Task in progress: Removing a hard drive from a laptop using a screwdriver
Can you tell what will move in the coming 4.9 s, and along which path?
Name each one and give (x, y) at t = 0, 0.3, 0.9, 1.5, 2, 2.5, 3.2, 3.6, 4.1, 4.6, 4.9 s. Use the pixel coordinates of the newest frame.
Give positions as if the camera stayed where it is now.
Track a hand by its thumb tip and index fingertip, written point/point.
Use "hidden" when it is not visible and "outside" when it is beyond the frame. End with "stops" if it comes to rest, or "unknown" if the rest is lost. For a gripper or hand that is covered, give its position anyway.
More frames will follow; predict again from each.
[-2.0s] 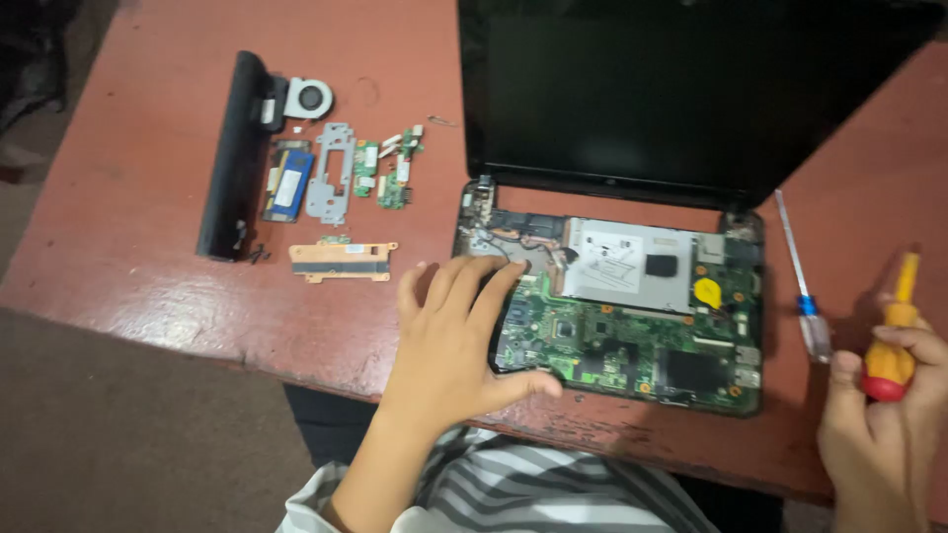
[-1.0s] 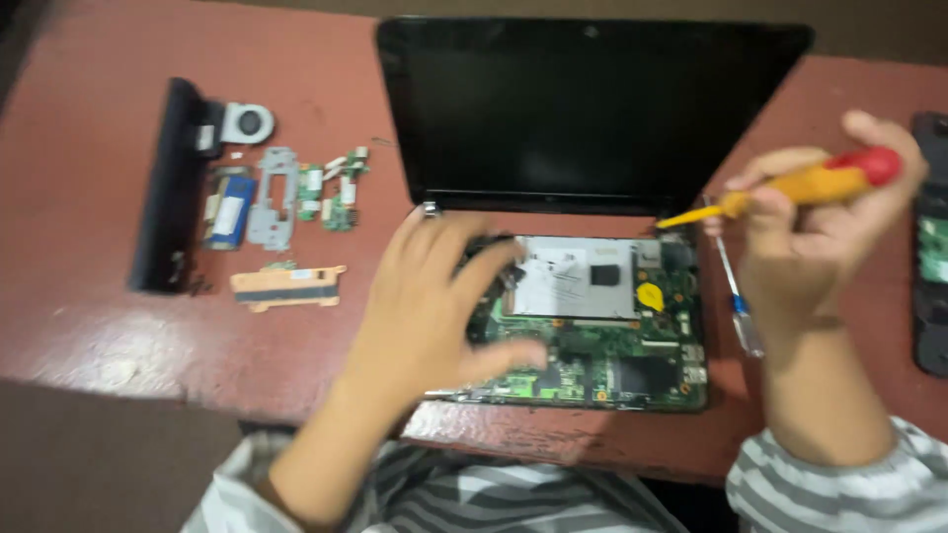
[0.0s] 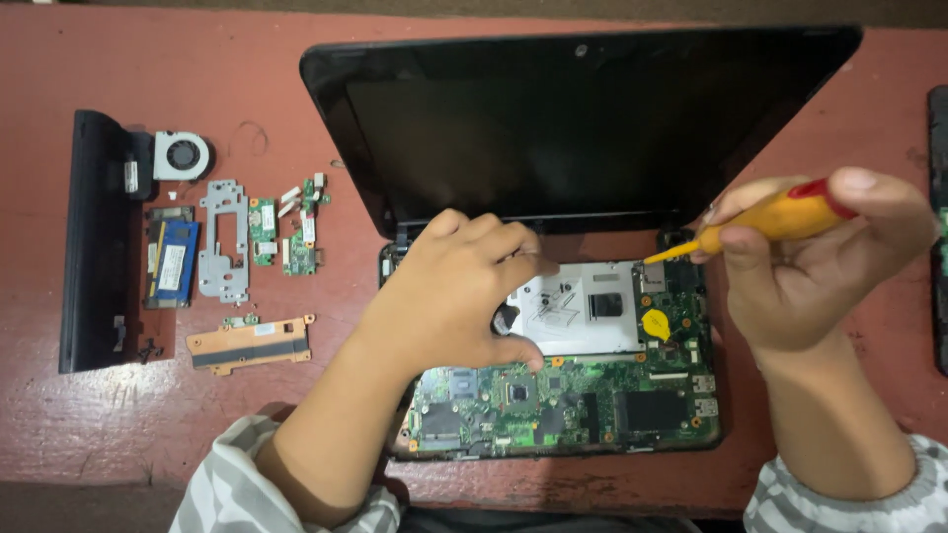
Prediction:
yellow screwdriver with red cap: (758, 225) (756, 227) (757, 229) (755, 234) (743, 236) (716, 236) (726, 235) (732, 198) (725, 267) (688, 245) (665, 255)
left hand: (541, 371)/(542, 272) (543, 371)/(541, 272) (537, 372)/(537, 273) (536, 369)/(546, 271) (537, 375)/(542, 265) (538, 370)/(535, 268) (545, 370)/(547, 263) (558, 375)/(543, 258) (558, 383)/(549, 280) (552, 387)/(547, 277) (541, 386)/(537, 276)
right hand: (740, 232)/(834, 202) (738, 232)/(832, 198) (731, 234)/(829, 200) (720, 249)/(835, 213) (703, 227)/(817, 203) (683, 247)/(768, 203) (734, 276)/(779, 233) (793, 184)/(766, 159) (804, 252)/(770, 217) (736, 197)/(699, 213) (716, 179)/(709, 187)

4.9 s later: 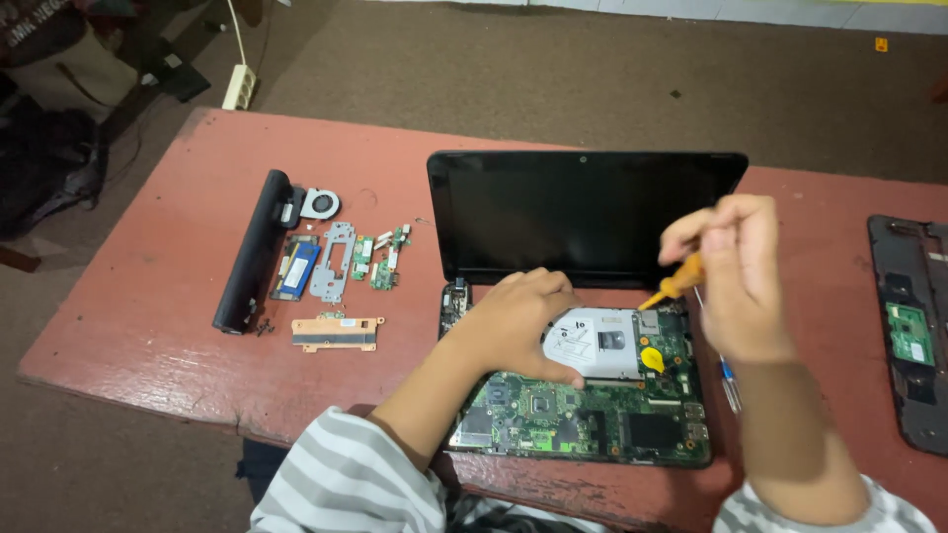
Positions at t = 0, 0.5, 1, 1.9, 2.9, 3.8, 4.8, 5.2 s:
yellow screwdriver with red cap: (683, 278) (710, 278) (712, 273) (723, 264) (730, 267) (731, 255) (729, 254) (739, 250)
left hand: (577, 391)/(581, 308) (587, 381)/(604, 313) (592, 385)/(600, 307) (590, 382)/(602, 304) (590, 382)/(605, 303) (595, 381)/(604, 304) (592, 383)/(602, 307) (591, 385)/(592, 307)
right hand: (717, 226)/(714, 232) (737, 256)/(736, 244) (729, 257)/(743, 248) (751, 244)/(786, 244) (766, 249)/(774, 243) (785, 250)/(762, 242) (738, 256)/(758, 234) (754, 247)/(772, 234)

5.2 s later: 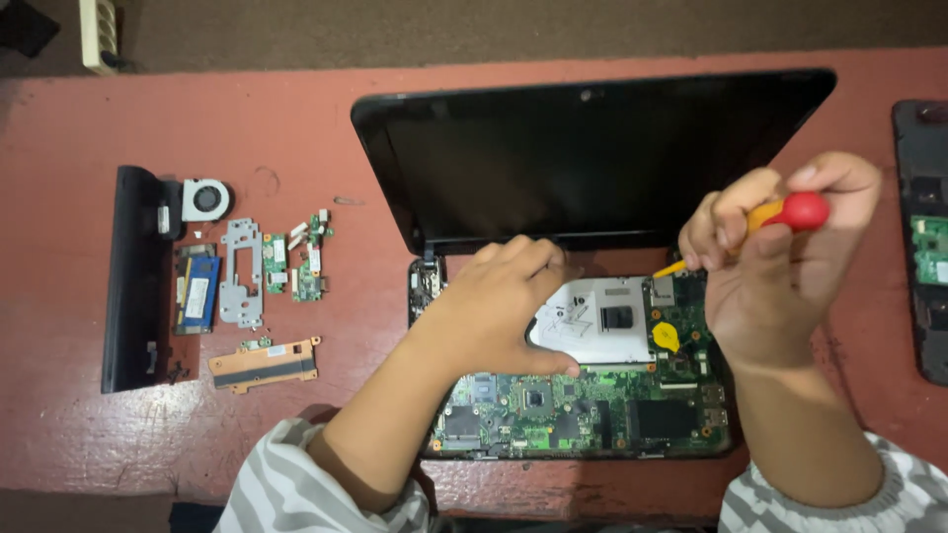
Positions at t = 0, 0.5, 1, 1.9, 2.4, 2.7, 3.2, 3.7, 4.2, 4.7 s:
yellow screwdriver with red cap: (752, 224) (715, 255) (715, 244) (729, 243) (723, 242) (708, 241) (722, 251) (724, 241) (715, 247) (729, 241)
left hand: (574, 378)/(565, 281) (575, 373)/(577, 275) (575, 375)/(580, 270) (577, 375)/(578, 276) stops
right hand: (777, 224)/(798, 193) (732, 258)/(773, 222) (788, 236)/(749, 203) (777, 232)/(778, 206) (750, 215)/(799, 192) (757, 230)/(733, 177) (757, 224)/(802, 206) (782, 228)/(773, 200) (745, 232)/(787, 201) (792, 246)/(791, 201)

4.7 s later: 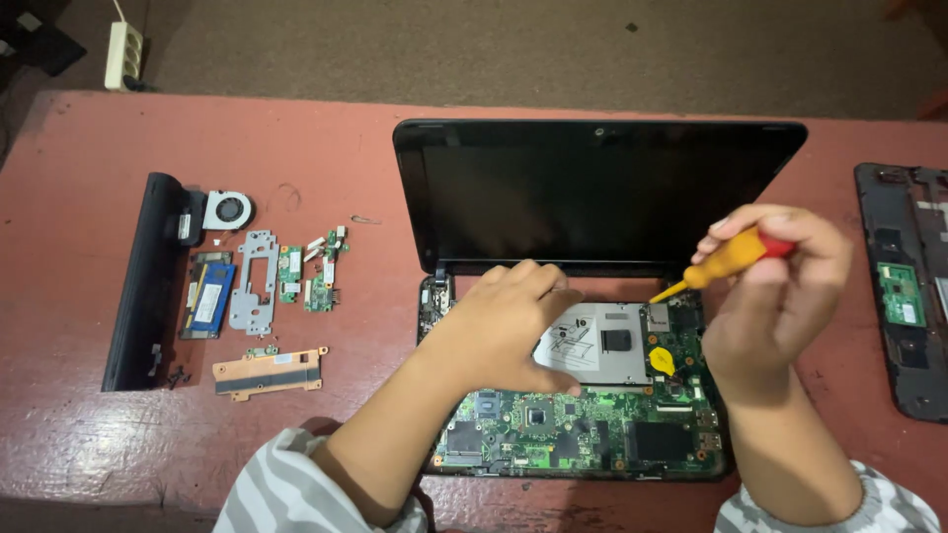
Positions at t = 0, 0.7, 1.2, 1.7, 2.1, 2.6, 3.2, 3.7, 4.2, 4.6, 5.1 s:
yellow screwdriver with red cap: (720, 264) (733, 257) (767, 254) (762, 262) (762, 262) (787, 257) (799, 378) (782, 364) (770, 379) (713, 362) (724, 358)
tiny dark screw: hidden (649, 303) (638, 301) hidden hidden hidden (302, 190) stops
left hand: (571, 399)/(573, 300) (614, 341)/(636, 292) (632, 301)/(622, 294) (295, 187)/(306, 176) (303, 196)/(287, 213) (282, 159)/(282, 124) (611, 432)/(585, 341) (613, 432)/(587, 338) (614, 430)/(584, 338) (613, 433)/(582, 338) (600, 427)/(580, 339)
right hand: (775, 267)/(773, 231) (774, 256)/(789, 206) (817, 249)/(848, 200) (801, 259)/(845, 211) (805, 255)/(845, 209) (848, 243)/(893, 202) (837, 398)/(899, 354) (811, 385)/(875, 342) (769, 385)/(861, 372) (714, 380)/(744, 337) (761, 357)/(763, 315)

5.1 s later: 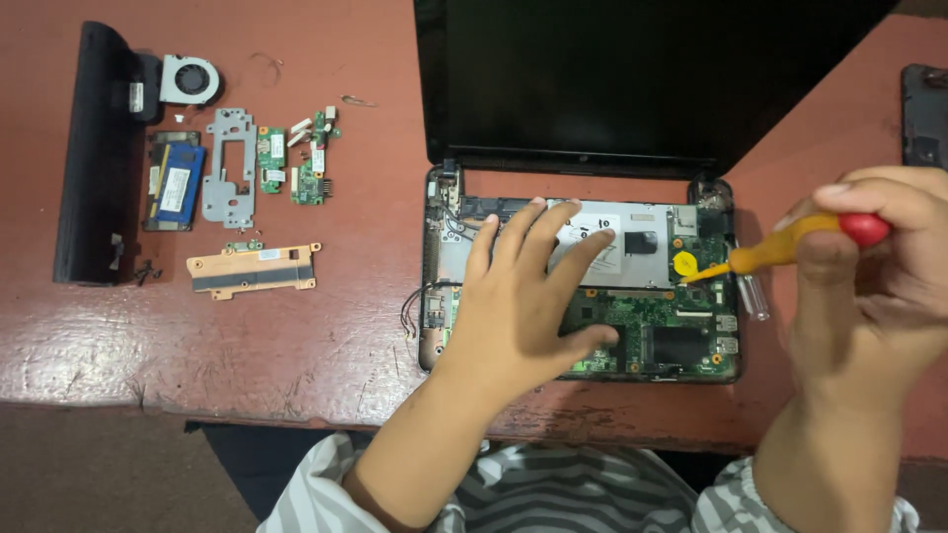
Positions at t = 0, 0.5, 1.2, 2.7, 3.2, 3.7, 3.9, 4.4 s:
yellow screwdriver with red cap: (778, 249) (796, 257) (776, 244) (794, 265) (791, 243) (805, 251) (800, 243) (822, 248)
left hand: (616, 334)/(604, 239) (581, 293)/(550, 210) (587, 295)/(549, 213) (602, 292)/(625, 266) (590, 297)/(613, 292) (583, 306)/(615, 288) stops
right hand: (832, 239)/(827, 201) (896, 248)/(857, 226) (857, 237)/(855, 200) (854, 259)/(866, 227) (894, 242)/(854, 192) (876, 238)/(891, 208) (868, 246)/(874, 202) (942, 248)/(883, 225)

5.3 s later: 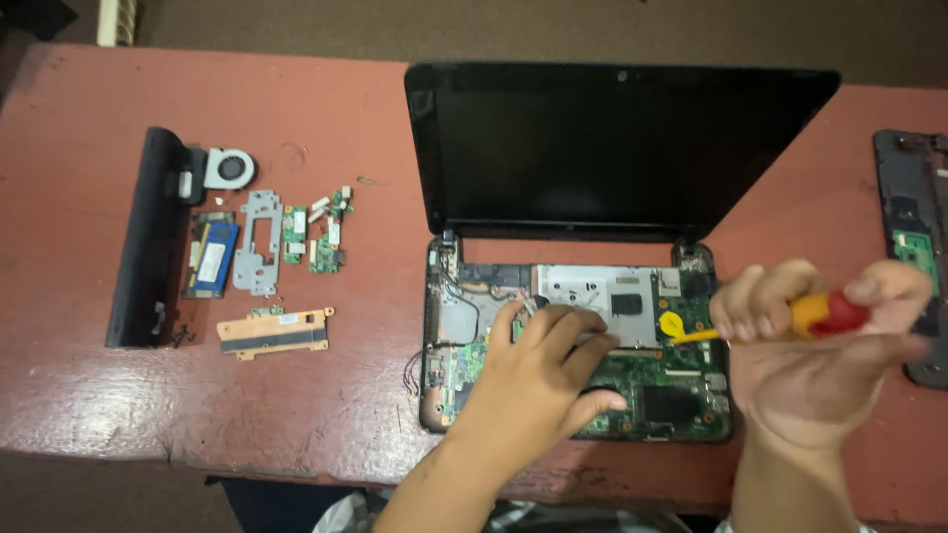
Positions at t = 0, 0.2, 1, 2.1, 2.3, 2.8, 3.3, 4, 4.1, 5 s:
yellow screwdriver with red cap: (792, 318) (783, 320) (782, 318) (748, 299) (756, 295) (749, 305) (766, 311) (754, 295) (762, 300) (775, 300)
left hand: (630, 406)/(606, 341) (630, 405)/(606, 341) (627, 405)/(612, 335) (619, 402)/(612, 336) (611, 403)/(612, 336) stops
right hand: (913, 348)/(850, 302) (814, 314)/(859, 293) (783, 324)/(824, 302) (799, 309)/(779, 259) (831, 291)/(819, 250) (772, 313)/(790, 273) (826, 336)/(806, 282) (823, 293)/(804, 250) (828, 295)/(815, 267) (850, 300)/(823, 256)

